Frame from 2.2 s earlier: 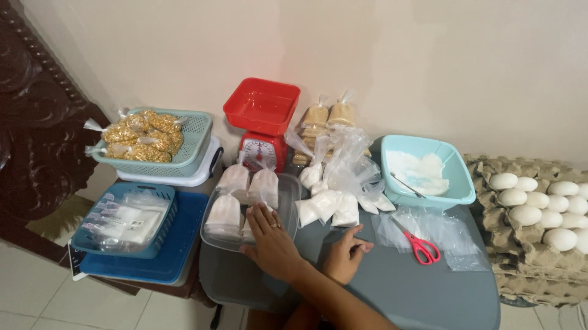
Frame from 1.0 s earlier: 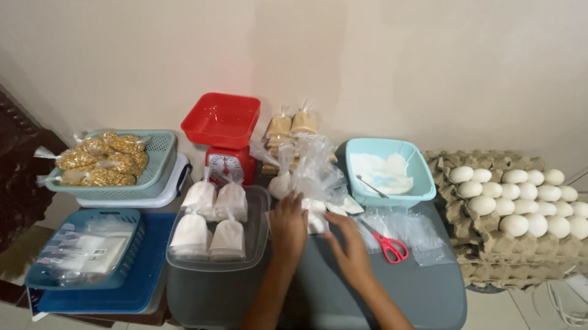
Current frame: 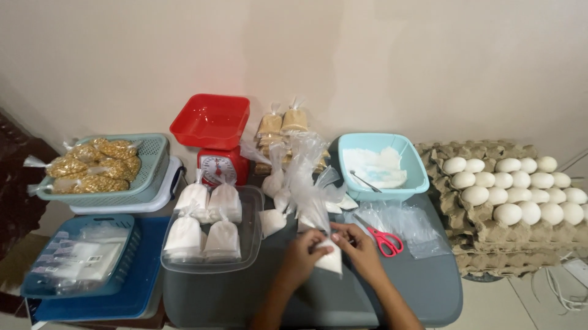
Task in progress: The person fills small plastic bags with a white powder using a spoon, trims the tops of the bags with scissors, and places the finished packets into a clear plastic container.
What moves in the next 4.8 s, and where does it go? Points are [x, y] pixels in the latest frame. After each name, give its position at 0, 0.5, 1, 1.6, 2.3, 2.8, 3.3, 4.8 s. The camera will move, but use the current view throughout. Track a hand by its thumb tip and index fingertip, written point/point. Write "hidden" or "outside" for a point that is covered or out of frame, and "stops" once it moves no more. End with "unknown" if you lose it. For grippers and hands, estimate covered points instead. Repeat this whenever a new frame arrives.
small plastic bag of white powder: [329, 257] [346, 262] [345, 259] [343, 260] [341, 261] [342, 264] stops
red-handled scissors: [380, 237] [380, 237] [380, 237] [380, 237] [386, 235] [392, 240] [382, 234] [401, 239]
left hand: [331, 250]/[324, 244] [350, 241]/[350, 243] [346, 238]/[347, 240] [345, 239]/[343, 237] [348, 235]/[354, 219] [347, 243]/[356, 218] [351, 242]/[359, 215] [358, 247]/[365, 216]
right hand: [334, 237]/[332, 230] [347, 228]/[347, 234] [347, 222]/[349, 231] [355, 219]/[358, 227] [395, 248]/[398, 247] [391, 252]/[389, 247] [378, 245]/[376, 239] [406, 250]/[403, 249]

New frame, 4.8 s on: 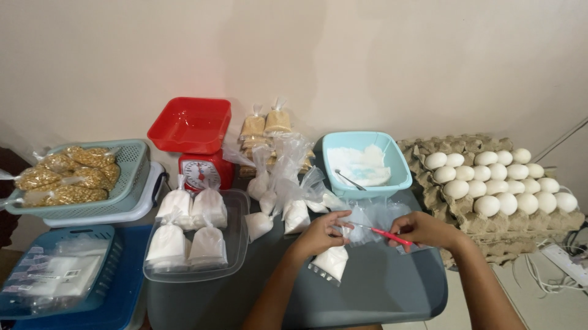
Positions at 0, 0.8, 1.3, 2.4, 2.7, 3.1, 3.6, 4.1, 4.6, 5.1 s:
small plastic bag of white powder: [331, 262] [329, 262] [320, 244] [319, 247] [319, 248] [318, 248] [318, 247] [319, 241] stops
red-handled scissors: [385, 234] [361, 226] stops
left hand: [344, 244]/[350, 212] [336, 242]/[332, 219] [316, 222]/[307, 211] [321, 229]/[323, 232] [321, 229]/[323, 233] [317, 226]/[323, 230] [311, 225]/[321, 230] [318, 234]/[316, 222] [325, 244]/[325, 232] [321, 235]/[324, 235]
right hand: [391, 243]/[388, 243] [367, 233]/[367, 227] [321, 251]/[317, 245] [316, 249]/[314, 252] [316, 250]/[314, 253] [316, 249]/[314, 253] [316, 246]/[315, 254] [322, 239]/[315, 245] [324, 236]/[323, 249] [324, 235]/[317, 246]

